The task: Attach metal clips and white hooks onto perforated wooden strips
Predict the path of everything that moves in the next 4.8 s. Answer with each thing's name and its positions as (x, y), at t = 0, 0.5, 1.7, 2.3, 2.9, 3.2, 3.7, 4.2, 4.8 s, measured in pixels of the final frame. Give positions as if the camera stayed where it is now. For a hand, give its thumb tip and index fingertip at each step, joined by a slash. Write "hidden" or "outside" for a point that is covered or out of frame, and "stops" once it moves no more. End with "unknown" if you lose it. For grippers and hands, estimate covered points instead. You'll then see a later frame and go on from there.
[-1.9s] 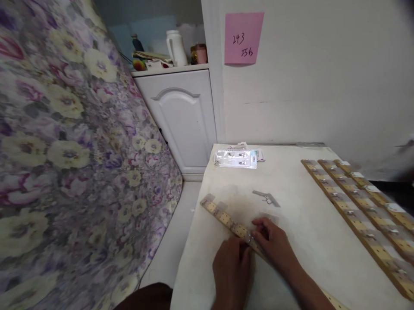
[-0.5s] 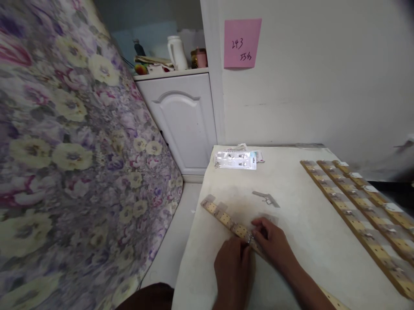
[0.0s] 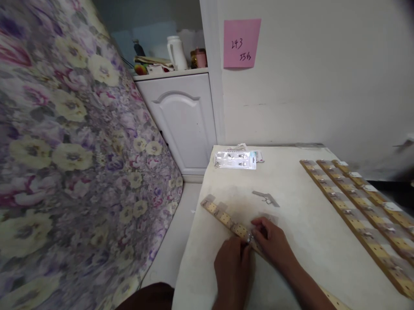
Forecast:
perforated wooden strip: (257, 246) (257, 247) (257, 248) (257, 246) (258, 245) (260, 248) (250, 238) (250, 241) (248, 235)
metal hook clip with clear pad: (250, 237) (249, 238) (249, 236) (249, 234) (238, 218) stops
metal hook clip with clear pad: (270, 219) (270, 219) (270, 219) (270, 219) (270, 219) (270, 219) (270, 219) (268, 219) (260, 226)
left hand: (245, 248)/(247, 248) (246, 247)/(248, 248) (241, 243)/(245, 245) (242, 238)/(243, 247) (241, 246)/(245, 253) (239, 250)/(242, 258) (238, 250)/(241, 259) (237, 248)/(241, 259) (243, 238)/(248, 250)
right hand: (256, 230)/(252, 225) (253, 233)/(252, 225) (254, 231)/(252, 225) (253, 234)/(251, 223) (279, 265)/(278, 251) (286, 275)/(283, 265) (260, 255)/(262, 251) (280, 222)/(277, 219) (268, 234)/(263, 238)

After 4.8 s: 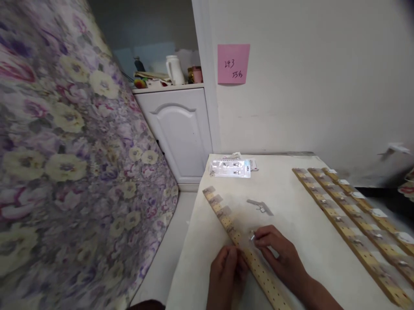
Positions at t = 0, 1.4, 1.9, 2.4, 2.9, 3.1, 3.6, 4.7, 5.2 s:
metal hook clip with clear pad: (253, 236) (249, 248) (246, 249) (245, 247) (245, 248) (245, 248) stops
left hand: (237, 248)/(241, 261) (243, 264)/(242, 258) (243, 259)/(241, 252) (242, 260)/(241, 255) (243, 260)/(243, 259) stops
right hand: (261, 244)/(256, 249) (255, 240)/(253, 233) (251, 241)/(251, 235) (252, 243)/(251, 237) (253, 244)/(251, 238) (253, 245)/(251, 238) (253, 244)/(251, 238) (252, 244)/(251, 239) (249, 246)/(250, 239)

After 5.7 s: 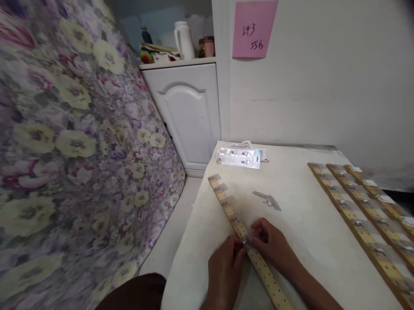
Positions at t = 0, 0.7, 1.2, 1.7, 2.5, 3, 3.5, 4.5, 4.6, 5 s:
perforated wooden strip: (248, 242) (247, 242) (244, 241) (244, 239) (239, 230) (238, 227) (241, 227) (243, 235) stops
metal hook clip with clear pad: (246, 241) (246, 241) (243, 239) (239, 223) stops
metal hook clip with clear pad: (274, 203) (274, 203) (274, 203) (274, 203) (274, 203) (272, 200) (266, 220) (246, 245) (246, 244) (252, 254)
left hand: (242, 250)/(244, 249) (242, 250)/(244, 250) (241, 251)/(243, 253) (234, 249)/(238, 254) (232, 251)/(236, 253) (234, 247)/(237, 252) (242, 246)/(242, 251) (245, 246)/(243, 257) (249, 249)/(245, 260) (250, 254)/(246, 267)
right hand: (251, 239)/(254, 232) (250, 238)/(251, 226) (254, 232)/(254, 230) (265, 291)/(264, 269) (252, 255)/(254, 248) (279, 206)/(278, 209) (273, 219)/(275, 222) (250, 250)/(253, 245) (253, 244)/(252, 238) (261, 255)/(263, 251)

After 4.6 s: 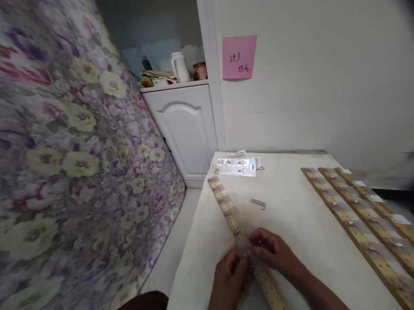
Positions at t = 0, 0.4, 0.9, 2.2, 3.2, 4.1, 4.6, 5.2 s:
metal hook clip with clear pad: (246, 252) (252, 262) (251, 251) (251, 253) stops
left hand: (249, 257)/(246, 269) (251, 263)/(247, 276) (243, 260)/(244, 259) (246, 259)/(249, 262) stops
right hand: (252, 251)/(251, 245) (261, 262)/(263, 259) (256, 247)/(255, 243) (256, 254)/(256, 244) stops

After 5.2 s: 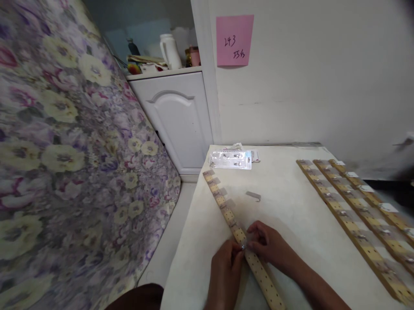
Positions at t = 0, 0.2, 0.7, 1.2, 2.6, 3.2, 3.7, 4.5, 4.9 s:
perforated wooden strip: (241, 239) (241, 239) (241, 239) (240, 238) (234, 230) (238, 233) stops
metal hook clip with clear pad: (254, 195) (254, 195) (254, 195) (254, 195) (265, 217) (263, 267) (266, 266) (265, 267) (271, 273)
right hand: (252, 246)/(250, 236) (253, 246)/(250, 236) (252, 246)/(250, 236) (250, 245)/(250, 234) (270, 218)/(270, 220) (272, 268)/(267, 268) (274, 272)/(265, 253) (270, 270)/(264, 260) (271, 272)/(272, 264)

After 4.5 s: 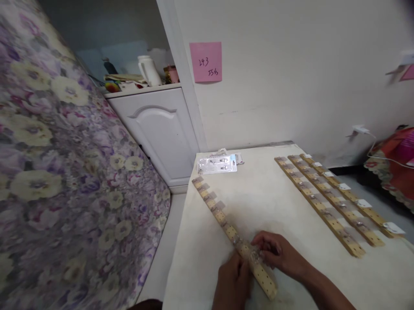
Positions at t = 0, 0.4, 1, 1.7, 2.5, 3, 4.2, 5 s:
metal hook clip with clear pad: (254, 254) (259, 257) (254, 269) (256, 264) stops
left hand: (248, 259)/(250, 274) (245, 255)/(246, 271) (251, 269)/(247, 278) (251, 272)/(250, 274) (247, 265)/(247, 271) stops
right hand: (260, 256)/(254, 249) (260, 258)/(260, 251) (262, 266)/(258, 258) (258, 251)/(260, 248) (259, 251)/(258, 250) (259, 253)/(259, 251) stops

